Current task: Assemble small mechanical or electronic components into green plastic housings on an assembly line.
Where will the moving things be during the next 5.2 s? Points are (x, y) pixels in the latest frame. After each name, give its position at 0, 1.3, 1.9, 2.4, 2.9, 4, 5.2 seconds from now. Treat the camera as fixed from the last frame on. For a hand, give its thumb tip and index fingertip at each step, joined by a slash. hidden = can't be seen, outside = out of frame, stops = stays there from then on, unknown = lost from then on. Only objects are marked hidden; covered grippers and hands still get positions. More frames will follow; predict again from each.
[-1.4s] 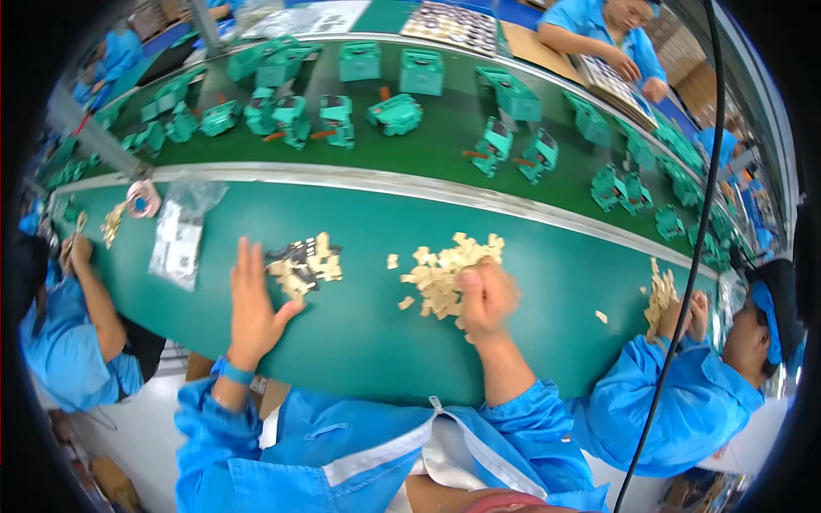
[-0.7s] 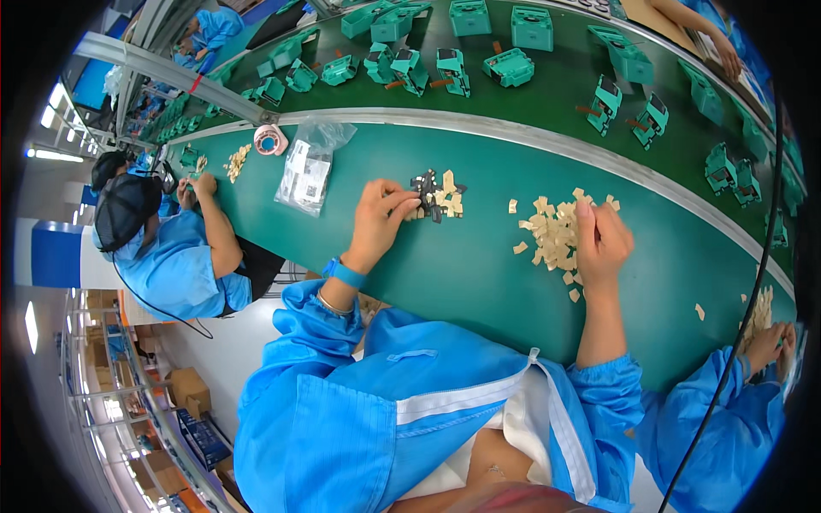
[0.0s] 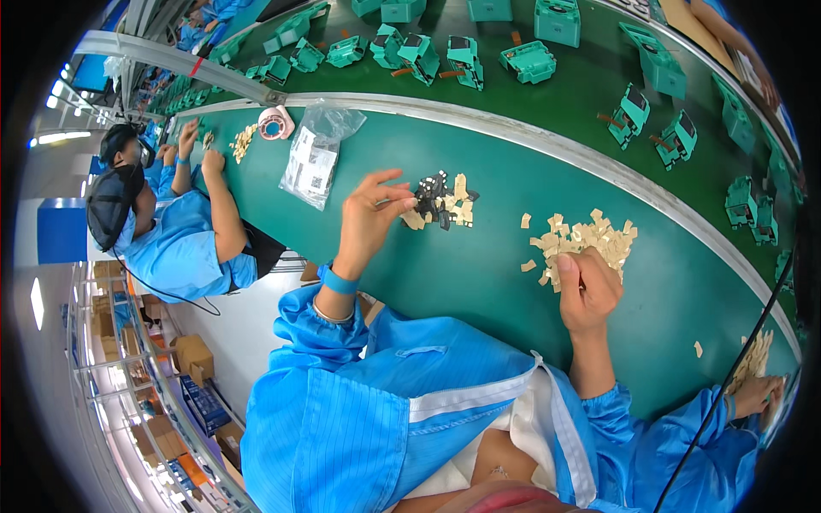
small black adhesive strip: hidden hidden (441, 172) (572, 223) (589, 234) (577, 250) (588, 254)
left hand: (403, 202)/(401, 175) (464, 190)/(464, 179) (442, 176)/(445, 156) (566, 212)/(568, 207) (574, 235)/(574, 210) (566, 247)/(577, 235) (570, 247)/(581, 240)
right hand: (559, 252)/(563, 259) (577, 239)/(579, 250) (562, 244)/(565, 252) (578, 230)/(566, 220) (593, 239)/(605, 211) (576, 259)/(578, 259) (591, 270)/(609, 268)

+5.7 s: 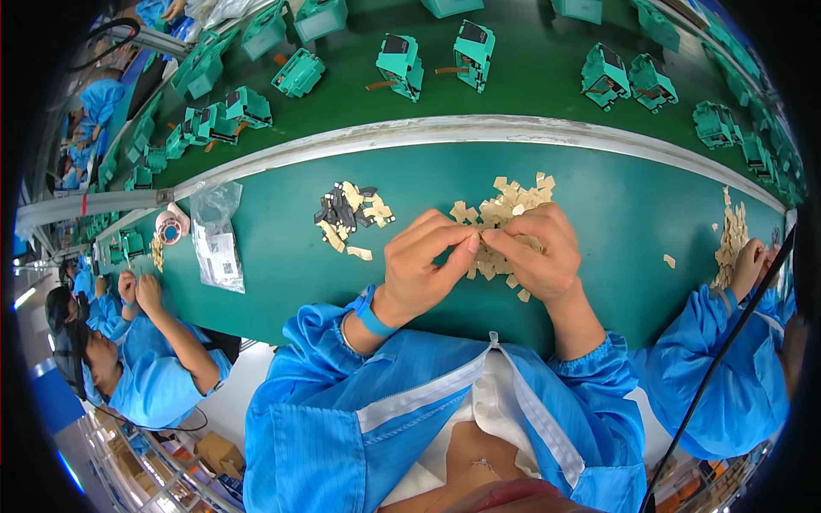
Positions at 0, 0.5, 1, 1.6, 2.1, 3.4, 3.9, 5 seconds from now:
green plastic housing: (473, 54) (473, 54) (473, 54) (473, 54) (473, 54) (507, 185) (544, 131) (584, 151)
small black adhesive strip: (480, 233) (483, 240) (479, 250) (482, 249) (552, 225) (588, 207) (620, 164) (614, 179)
left hand: (474, 238)/(475, 234) (474, 246)/(477, 240) (469, 245)/(473, 243) (472, 244)/(473, 249) (465, 222)/(467, 221) (441, 169)/(482, 148) (524, 176)/(456, 70) (545, 194)/(486, 73)
right hand: (498, 245)/(492, 233) (501, 256)/(496, 238) (503, 258)/(497, 243) (506, 258)/(500, 243) (535, 231)/(544, 224) (580, 212)/(593, 200) (610, 167)/(624, 152) (600, 185)/(617, 178)

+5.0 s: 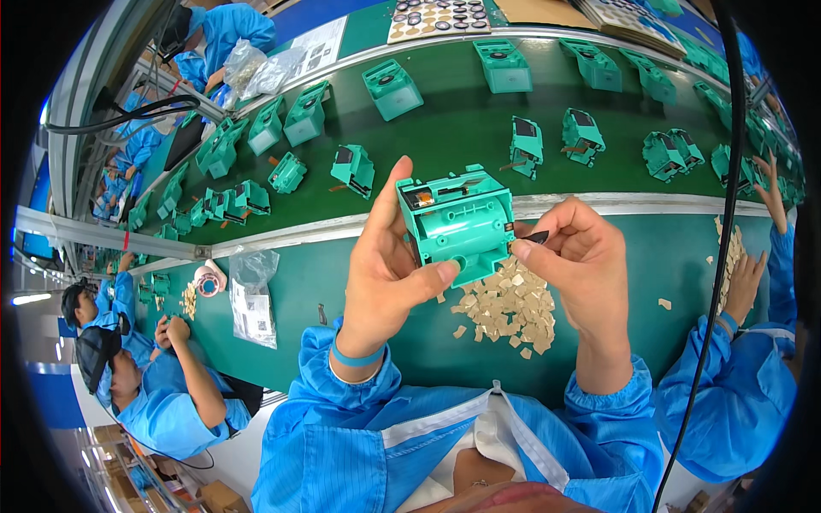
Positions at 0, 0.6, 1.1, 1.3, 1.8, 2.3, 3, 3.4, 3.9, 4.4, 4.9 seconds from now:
green plastic housing: (458, 226) (470, 226) (477, 196) (465, 192) (495, 206) (508, 208) (520, 208) (530, 208) (536, 208) (543, 206) (570, 204)
small black adhesive strip: (535, 239) (541, 234) (524, 209) (504, 211) (522, 240) (517, 243) (523, 246) (528, 246) (534, 246) (542, 246) (534, 247)
left hand: (453, 265)/(407, 163) (460, 272)/(418, 162) (444, 244)/(436, 152) (425, 246)/(410, 143) (444, 247)/(448, 158) (455, 236)/(476, 163) (462, 240)/(483, 161) (476, 234)/(491, 159) (475, 241)/(496, 160) (488, 234)/(500, 157) (493, 224)/(515, 175)
right hand: (520, 247)/(537, 237) (529, 245)/(548, 231) (572, 222)/(545, 192) (573, 223)/(588, 164) (549, 233)/(558, 226) (547, 238)/(555, 227) (551, 243)/(565, 230) (554, 245)/(569, 232) (564, 243)/(575, 231) (566, 246)/(586, 219) (573, 240)/(561, 228)

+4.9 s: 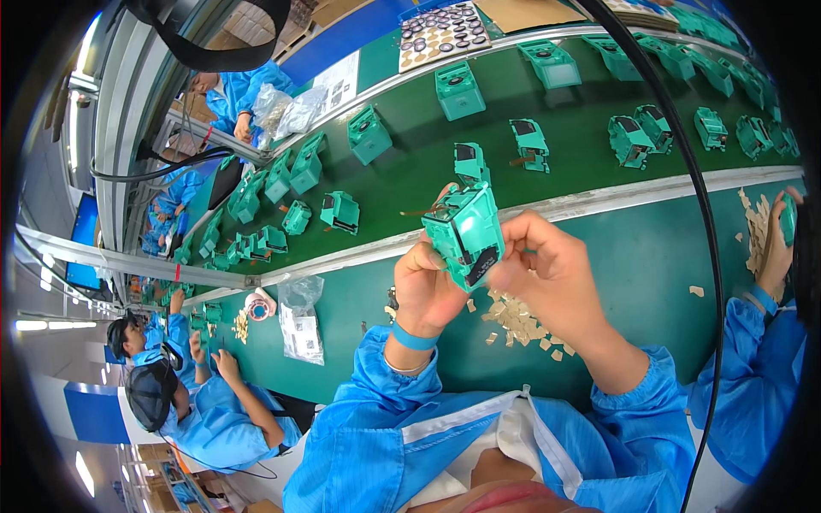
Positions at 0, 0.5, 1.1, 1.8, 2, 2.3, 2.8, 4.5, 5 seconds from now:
green plastic housing: (464, 235) (479, 231) (500, 220) (388, 190) (383, 192) (353, 185) stops
small black adhesive strip: (481, 265) (484, 266) (497, 251) hidden hidden hidden hidden hidden hidden
small black adhesive strip: hidden hidden hidden hidden hidden hidden (434, 270) (521, 292) (531, 288)
left hand: (434, 251)/(459, 200) (445, 252)/(479, 206) (458, 249)/(494, 205) (379, 205)/(372, 182) (377, 201)/(367, 189) (428, 256)/(417, 234) (421, 269)/(418, 266) (509, 280)/(510, 275) (514, 288)/(519, 281)
right hand: (487, 263)/(487, 249) (498, 251)/(497, 253) (506, 247)/(509, 246) (557, 248)/(540, 224) (602, 453)/(559, 454) (626, 461)/(582, 469) (621, 443)/(574, 446) (530, 286)/(519, 299) (533, 294)/(533, 290)

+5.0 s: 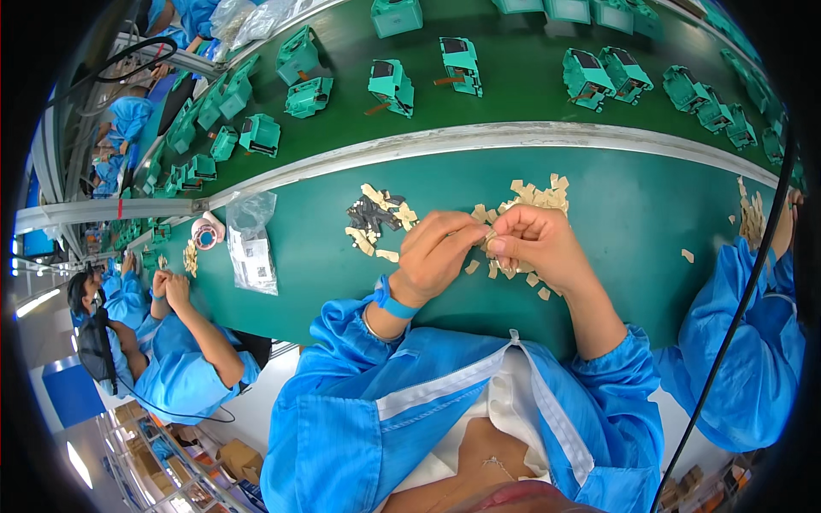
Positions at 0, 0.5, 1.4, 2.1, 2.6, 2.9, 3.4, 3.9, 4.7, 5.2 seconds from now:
green plastic housing: (588, 78) (588, 78) (588, 78) (588, 78) (588, 78) (588, 78) (494, 224) (447, 192) (466, 195) (461, 188)
small black adhesive strip: (491, 236) (495, 238) (483, 217) (497, 233) (495, 240) (619, 59) (467, 120) (529, 215) (531, 217) (494, 228)
left hand: (472, 233)/(478, 225) (488, 240)/(486, 230) (471, 222)/(467, 213) (483, 233)/(492, 234) (479, 231)/(487, 236) (491, 237)/(497, 224) (493, 253)/(480, 174) (464, 223)/(466, 193) (483, 241)/(455, 191) (454, 221)/(464, 192)
right hand: (493, 242)/(493, 237) (507, 239)/(501, 233) (513, 249)/(521, 237) (512, 242)/(506, 232) (517, 240)/(511, 232) (566, 103)/(622, 69) (517, 240)/(487, 125) (525, 220)/(533, 209) (520, 224)/(533, 210) (528, 227)/(534, 196)

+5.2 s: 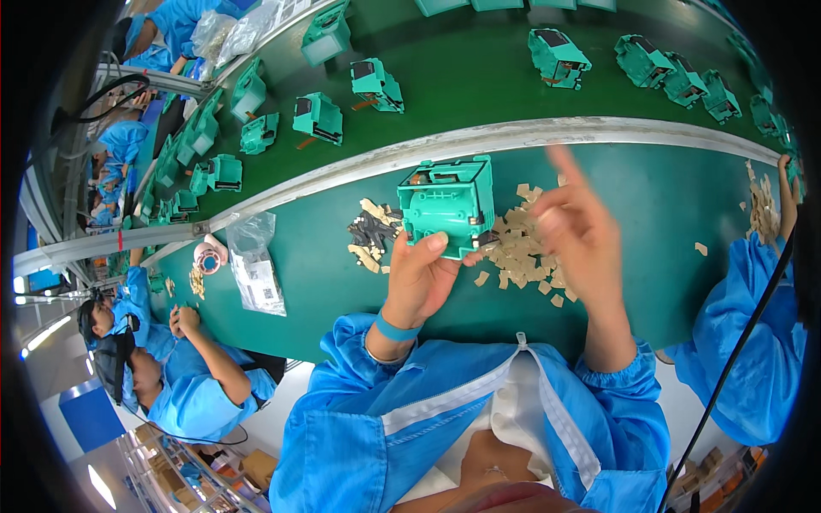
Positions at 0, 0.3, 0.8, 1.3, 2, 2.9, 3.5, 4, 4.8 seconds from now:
green plastic housing: (448, 206) (459, 206) (482, 207) (486, 205) (488, 203) (491, 199) (497, 197) (500, 196) (412, 80)
small black adhesive strip: (488, 237) (497, 238) (494, 241) (496, 238) (498, 235) (512, 228) (508, 232) (513, 224) hidden
left hand: (446, 235)/(455, 203) (450, 236)/(439, 191) (455, 233)/(464, 193) (459, 230)/(469, 193) (462, 229)/(471, 190) (470, 228)/(475, 187) (474, 223)/(476, 186) (475, 222)/(483, 182) (391, 194)/(394, 176)
right hand: (520, 237)/(525, 203) (517, 241)/(531, 212) (514, 237)/(526, 233) (514, 235)/(530, 233) (517, 233)/(534, 227) (517, 233)/(534, 223) (512, 228)/(519, 221) (544, 200)/(531, 219) (555, 181)/(556, 185)

